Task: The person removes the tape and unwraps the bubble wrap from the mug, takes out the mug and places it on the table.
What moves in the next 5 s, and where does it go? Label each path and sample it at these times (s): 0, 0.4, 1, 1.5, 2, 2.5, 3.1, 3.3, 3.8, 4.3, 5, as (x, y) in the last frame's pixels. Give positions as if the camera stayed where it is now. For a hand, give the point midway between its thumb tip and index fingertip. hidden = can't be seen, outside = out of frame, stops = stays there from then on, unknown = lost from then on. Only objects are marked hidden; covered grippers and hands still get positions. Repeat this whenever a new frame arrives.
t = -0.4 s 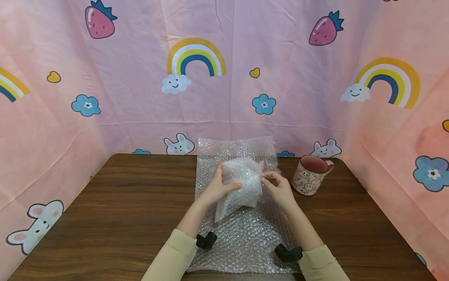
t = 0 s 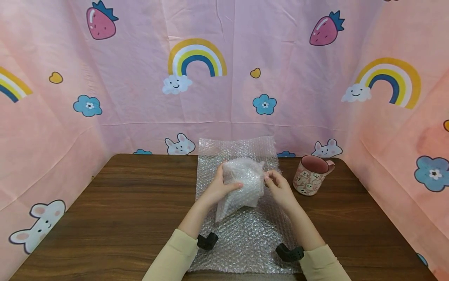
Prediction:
bubble wrap sheet: (241, 185) (242, 185) (241, 184) (239, 184) (238, 184) (240, 186) (241, 187) (241, 187) (238, 186) (234, 187) (230, 190)
right hand: (257, 178) (260, 176) (261, 171) (258, 172) (255, 175) (254, 176) (253, 176) (253, 176) (252, 176) (250, 177) (244, 181)

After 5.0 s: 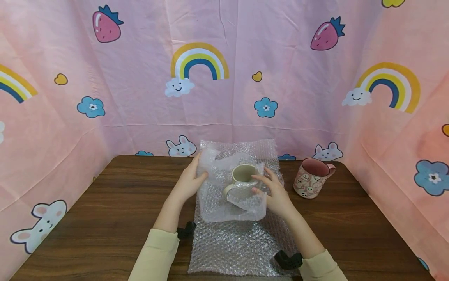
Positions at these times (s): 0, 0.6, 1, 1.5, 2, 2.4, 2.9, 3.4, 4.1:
bubble wrap sheet: (232, 191) (230, 193) (230, 196) (230, 197) (231, 201) (232, 203) (233, 205) (234, 205) (237, 206)
left hand: (197, 161) (190, 163) (189, 166) (188, 168) (185, 169) (182, 168) (178, 167) (175, 167) (172, 168)
right hand: (245, 183) (245, 184) (246, 184) (246, 184) (250, 183) (257, 184) (264, 185) (262, 185) (277, 184)

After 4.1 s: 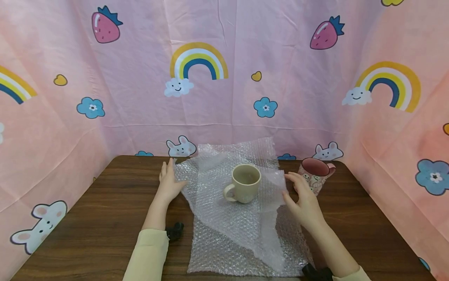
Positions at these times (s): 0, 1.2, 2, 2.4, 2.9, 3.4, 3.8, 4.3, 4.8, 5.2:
left hand: (171, 169) (183, 186) (189, 190) (189, 191) (192, 193) (193, 195) unknown
right hand: (277, 184) (282, 193) (281, 197) (275, 205) (268, 218) (268, 219) (268, 220) (267, 220) (262, 205) (257, 192)

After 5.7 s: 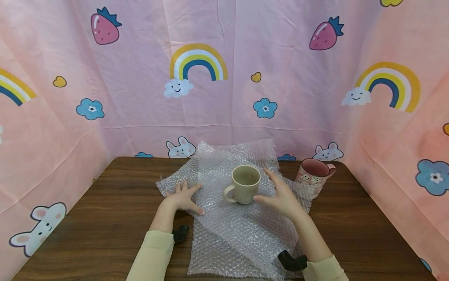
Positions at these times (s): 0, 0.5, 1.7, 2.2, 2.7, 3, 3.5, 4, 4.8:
beige mug: (245, 185) (245, 185) (245, 184) (246, 185) (246, 186) (246, 187) (247, 186) (247, 183) (257, 176)
right hand: (252, 182) (248, 179) (243, 182) (242, 182) (242, 183) (243, 184) (243, 183) (244, 182) (254, 177)

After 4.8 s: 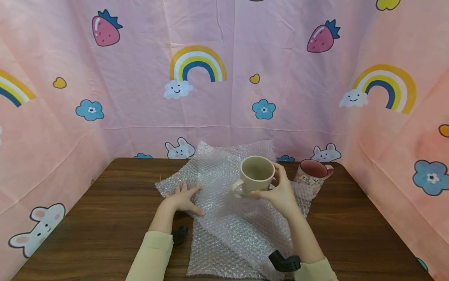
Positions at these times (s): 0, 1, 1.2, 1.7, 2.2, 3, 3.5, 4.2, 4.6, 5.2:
beige mug: (256, 176) (274, 173) (280, 174) (292, 177) (305, 181) (329, 181) (340, 183) (343, 188) (341, 192) (338, 197)
right hand: (253, 177) (272, 173) (277, 174) (288, 177) (303, 180) (326, 180) (336, 184) (339, 189) (338, 192) (334, 196)

